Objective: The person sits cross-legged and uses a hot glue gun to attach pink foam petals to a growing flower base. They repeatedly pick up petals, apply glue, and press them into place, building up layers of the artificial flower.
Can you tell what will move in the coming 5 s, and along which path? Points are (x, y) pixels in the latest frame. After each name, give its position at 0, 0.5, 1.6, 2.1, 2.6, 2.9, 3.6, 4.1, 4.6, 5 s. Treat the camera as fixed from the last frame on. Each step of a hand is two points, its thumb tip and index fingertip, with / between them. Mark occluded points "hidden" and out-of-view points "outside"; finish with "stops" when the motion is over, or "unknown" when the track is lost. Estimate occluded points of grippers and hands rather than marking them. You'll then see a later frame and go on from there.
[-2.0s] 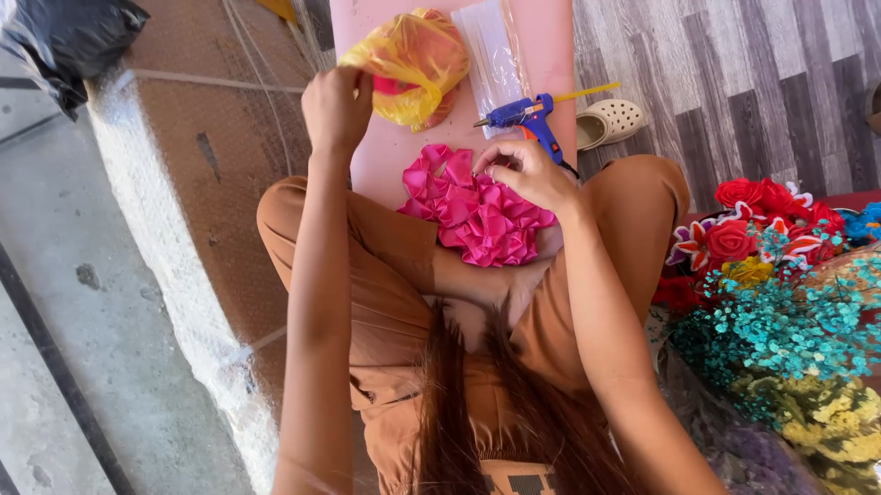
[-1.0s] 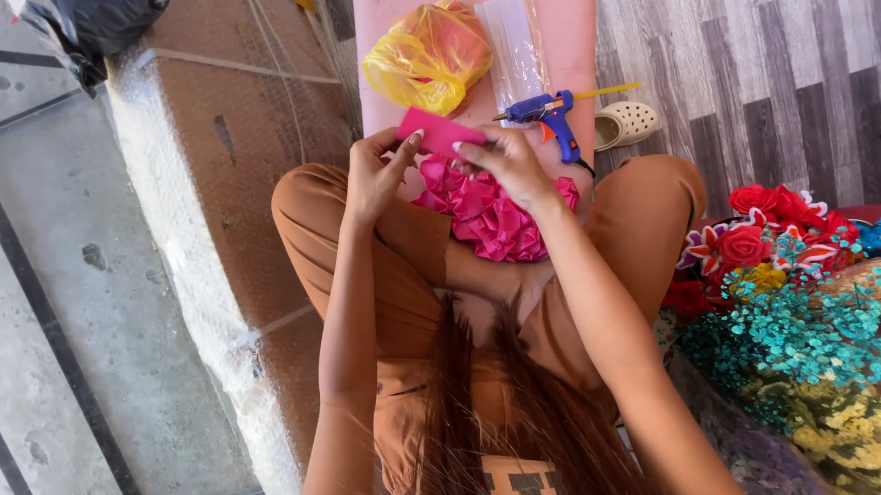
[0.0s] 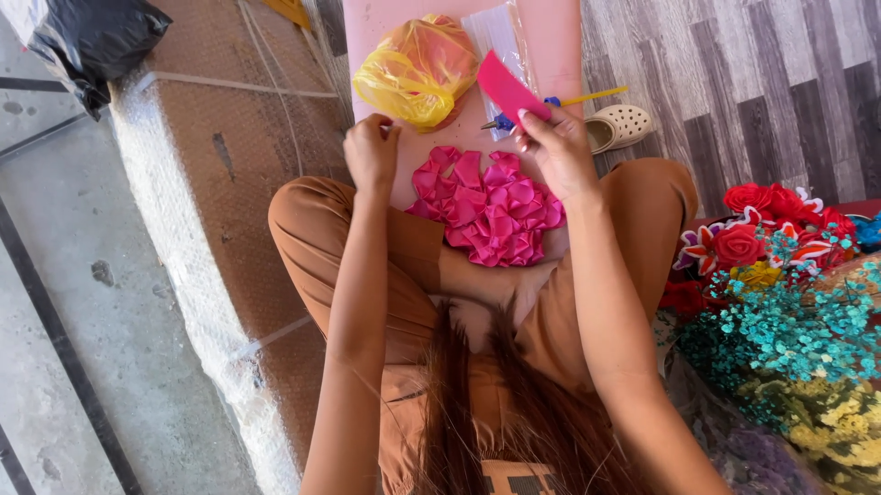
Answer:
pink ribbon petal piece: (511, 91) (701, 39) (472, 144) (435, 133) (431, 131) (435, 133) (440, 134) (443, 135) (444, 135) (450, 138)
blue hot glue gun: (530, 114) (530, 114) (530, 114) (535, 117) (544, 91) (547, 88) (535, 90) (534, 90) (536, 90) (530, 108)
left hand: (398, 130)/(390, 125) (129, 137)/(129, 141) (481, 142)/(474, 143) (460, 130)/(447, 141) (444, 130)/(445, 142) (447, 130)/(448, 144) (454, 134)/(453, 139) (456, 135)/(453, 139) (458, 136)/(456, 147) (463, 139)/(454, 161)
right hand: (519, 113)/(521, 113) (684, 75)/(678, 73) (484, 152)/(488, 149) (527, 141)/(564, 126) (537, 115)/(562, 101) (538, 109)/(555, 97) (533, 114)/(559, 89) (534, 114)/(559, 88) (536, 113)/(561, 87) (523, 129)/(552, 109)

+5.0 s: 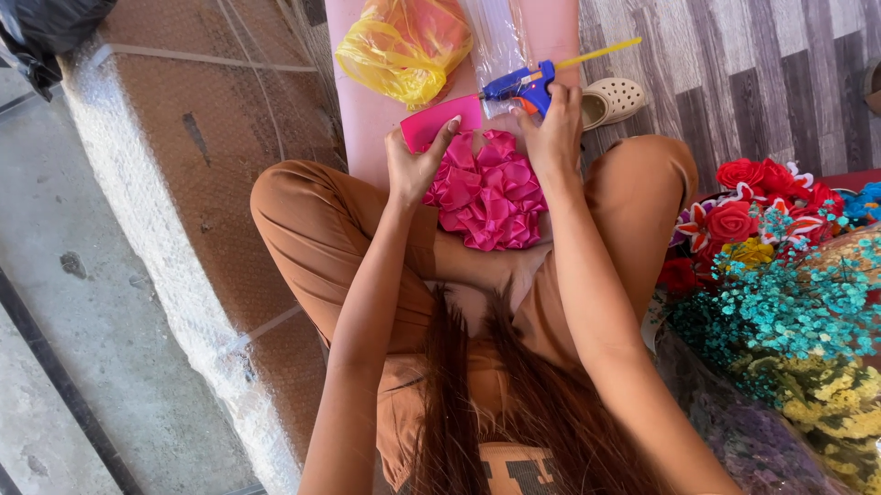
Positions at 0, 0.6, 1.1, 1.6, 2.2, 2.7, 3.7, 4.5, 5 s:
left hand: (457, 121)/(446, 146) (466, 118)/(462, 133) (462, 121)/(460, 127) (465, 125)/(463, 126) (458, 134)/(468, 120) (460, 125)/(462, 135) (484, 133)/(466, 128) (468, 120)/(474, 137) (484, 131)/(477, 135)
right hand: (516, 108)/(547, 86) (466, 123)/(470, 108) (472, 123)/(471, 112) (473, 127)/(465, 114) (485, 126)/(464, 115) (489, 136)/(465, 122) (479, 132)/(480, 122) stops

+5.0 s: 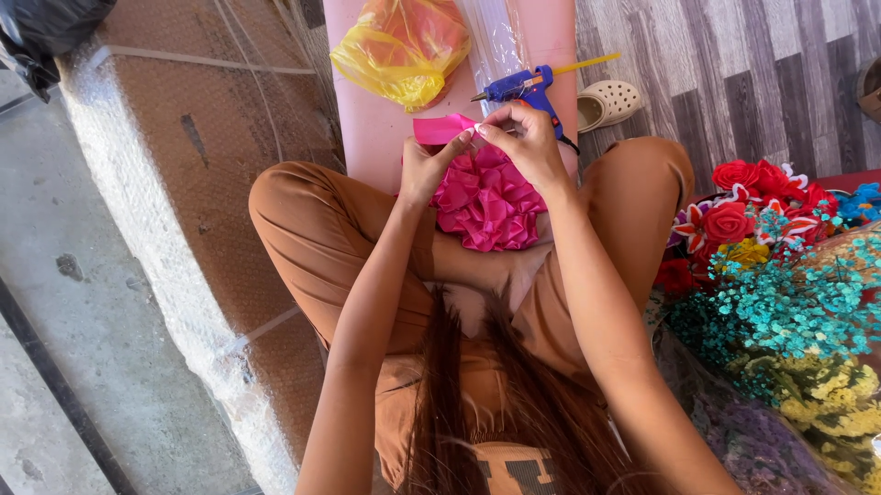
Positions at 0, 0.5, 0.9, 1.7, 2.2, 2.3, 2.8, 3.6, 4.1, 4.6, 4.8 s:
pink ribbon petal piece: (443, 129) (443, 127) (444, 131) (446, 125) (446, 124) (445, 123) (443, 122) (427, 114) (436, 117) (441, 125) (441, 124)
left hand: (481, 132)/(473, 135) (479, 131)/(472, 142) (482, 132)/(475, 138) (475, 127)/(472, 139) (483, 130)/(481, 138) (482, 131)/(478, 137) (480, 128)/(480, 136) (453, 117)/(449, 135) (463, 127)/(461, 128) (476, 130)/(467, 125) (474, 127)/(465, 124)
right hand: (478, 128)/(481, 121) (479, 129)/(482, 122) (483, 127)/(484, 120) (483, 125)/(485, 119) (481, 126)/(484, 120) (480, 127)/(484, 119) (478, 128)/(482, 120) (622, 114)/(599, 121) (678, 116)/(648, 119) (655, 122)/(630, 138) (651, 126)/(625, 141)

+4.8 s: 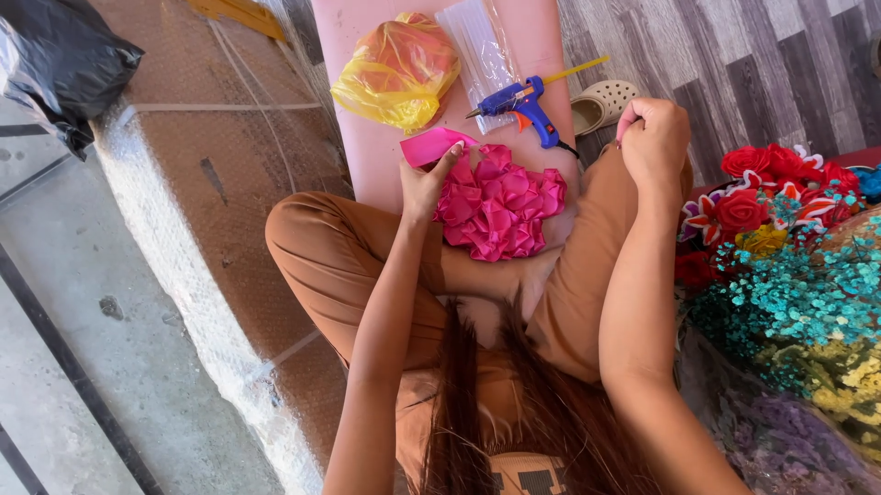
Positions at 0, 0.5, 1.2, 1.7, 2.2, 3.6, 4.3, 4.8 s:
left hand: (465, 144)/(456, 142) (463, 143)/(456, 143) (454, 144)/(452, 146) (452, 142)/(450, 149) (457, 146)/(449, 156) (447, 143)/(453, 146) (440, 139)/(445, 138) (439, 138)/(446, 140)
right hand: (641, 124)/(617, 141) (634, 121)/(611, 142) (684, 105)/(675, 102) (701, 101)/(693, 92) (604, 99)/(601, 99) (511, 132)/(544, 111) (516, 111)/(531, 112) (505, 117)/(526, 97)

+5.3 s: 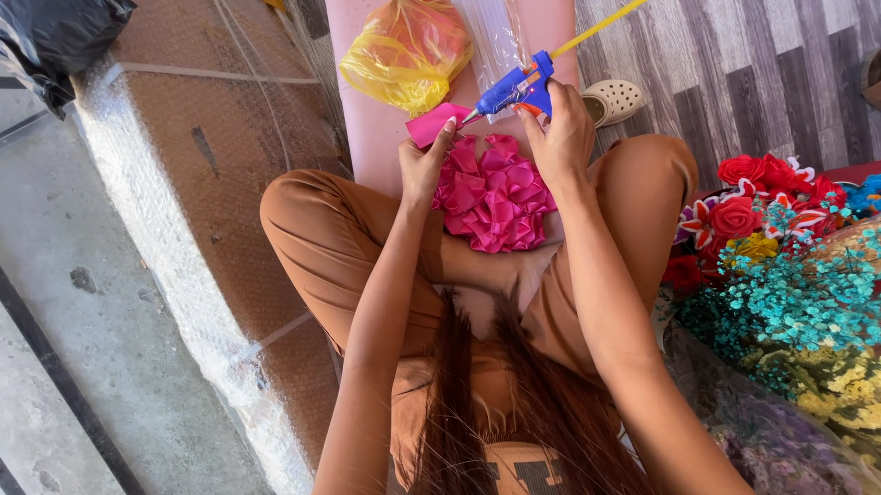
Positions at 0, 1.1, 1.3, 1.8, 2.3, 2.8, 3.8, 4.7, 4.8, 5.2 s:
pink ribbon petal piece: (436, 122) (437, 122) (437, 122) (438, 122) (440, 121) (446, 125) (475, 154) (476, 157) stops
blue hot glue gun: (520, 87) (520, 86) (521, 85) (534, 80) (537, 91) stops
left hand: (450, 124)/(456, 124) (450, 124)/(456, 131) (450, 124)/(454, 137) (450, 124)/(455, 131) (452, 123)/(457, 129) (467, 124)/(466, 140) (477, 132)/(478, 137) stops
right hand: (521, 108)/(542, 86) (523, 108)/(541, 79) (525, 107)/(544, 76) (526, 99)/(557, 76) (539, 108)/(558, 98) (486, 113)/(482, 112) (483, 124)/(484, 116) (481, 130)/(481, 115) (479, 131)/(479, 117) (485, 136)/(482, 125)

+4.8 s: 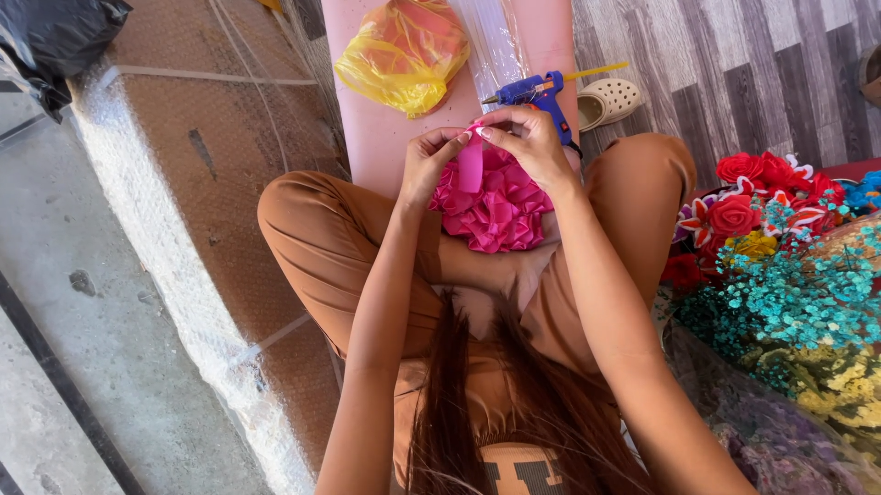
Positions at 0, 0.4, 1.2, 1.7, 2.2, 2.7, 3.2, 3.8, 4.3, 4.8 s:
right hand: (475, 131)/(474, 117) (480, 135)/(477, 124) (481, 134)/(476, 126) (481, 135)/(475, 127) (477, 134)/(475, 126) (479, 130)/(478, 128) (478, 130)/(478, 127) (480, 133)/(479, 127) (480, 135)/(478, 129) (467, 147)/(468, 137)

